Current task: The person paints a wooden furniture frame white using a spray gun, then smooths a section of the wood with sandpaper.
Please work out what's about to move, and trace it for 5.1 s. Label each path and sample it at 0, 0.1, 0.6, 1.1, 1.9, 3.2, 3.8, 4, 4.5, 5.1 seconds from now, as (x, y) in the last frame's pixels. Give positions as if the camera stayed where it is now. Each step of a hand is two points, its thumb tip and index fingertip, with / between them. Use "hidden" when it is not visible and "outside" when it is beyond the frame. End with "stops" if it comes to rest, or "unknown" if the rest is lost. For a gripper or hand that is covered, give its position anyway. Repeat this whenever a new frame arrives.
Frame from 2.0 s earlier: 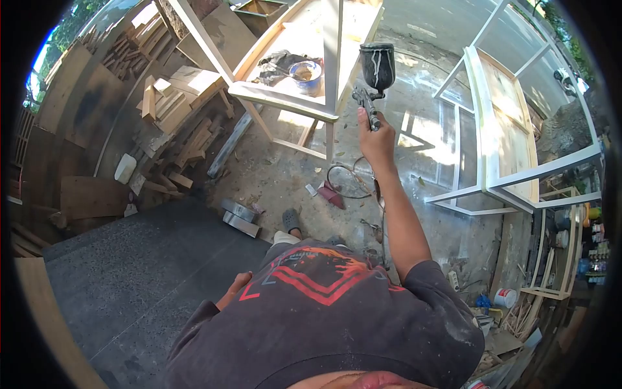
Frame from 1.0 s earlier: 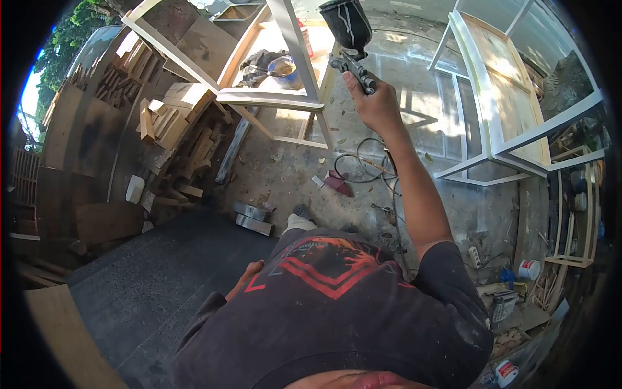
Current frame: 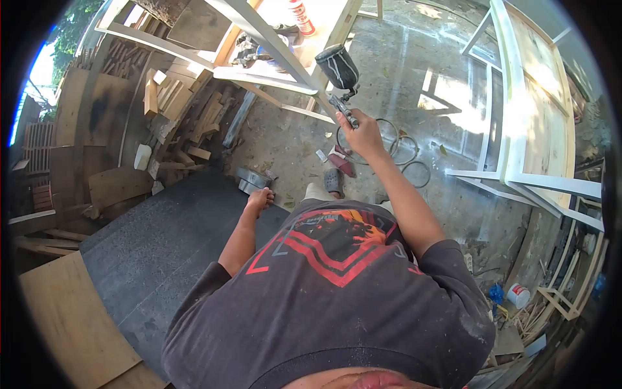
spray gun with black paint cup: (341, 88) (344, 90) (346, 32) hidden (358, 77) (189, 159) (179, 114) (172, 91) (68, 107) (75, 96)
left hand: (268, 189)/(272, 194) (276, 200)/(280, 205) (319, 258)/(321, 261) (318, 223)/(326, 226) (310, 243)/(318, 247) (185, 177)/(206, 182) (175, 116)/(191, 118) (159, 95)/(179, 95) (172, 143)/(185, 151) (177, 169)/(184, 177)
right hand: (338, 116)/(348, 118) (344, 116)/(354, 119) (356, 69)/(361, 75) unknown

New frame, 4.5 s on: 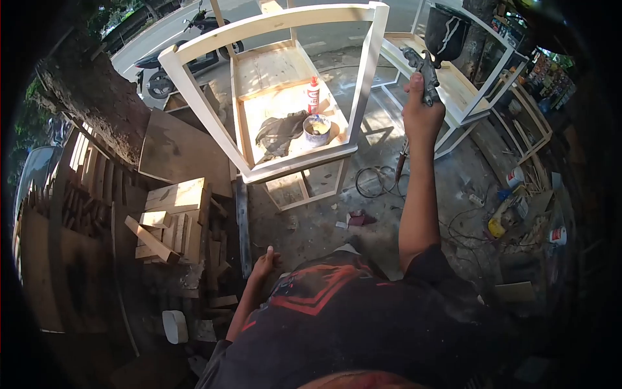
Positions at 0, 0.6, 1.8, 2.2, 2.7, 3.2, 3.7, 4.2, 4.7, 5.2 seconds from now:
spray gun with black paint cup: (434, 58) (255, 84) (257, 66) (277, 46) (413, 36) (220, 64) (419, 57) (242, 87) (427, 63) (377, 94)
left hand: (271, 248)/(280, 257) (243, 309)/(255, 314) (247, 308)/(259, 312) (246, 317)/(258, 320) (229, 300)/(239, 302) (248, 315)/(258, 317) (228, 307)/(238, 308) (243, 299)/(253, 303) (236, 310)/(245, 315) (277, 251)/(279, 257)
right hand: (414, 78)/(408, 85) (246, 128)/(256, 132) (249, 110)/(260, 113) (264, 85)/(274, 91) (380, 56)/(386, 72) (216, 108)/(239, 122) (385, 80)/(391, 87) (237, 132)/(246, 133) (395, 85)/(391, 93) (364, 128)/(358, 127)

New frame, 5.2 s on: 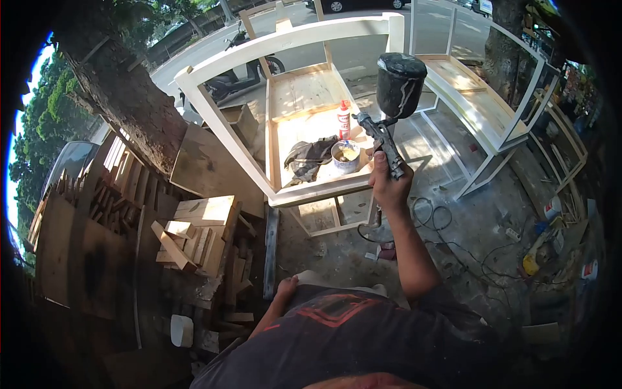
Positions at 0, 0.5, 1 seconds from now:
spray gun with black paint cup: (392, 115) (422, 120) (384, 124)
left hand: (294, 278)/(295, 283) (270, 289)/(270, 286) (253, 284)/(254, 282)
right hand: (377, 155)/(372, 153) (402, 134)/(400, 133) (365, 146)/(366, 142)

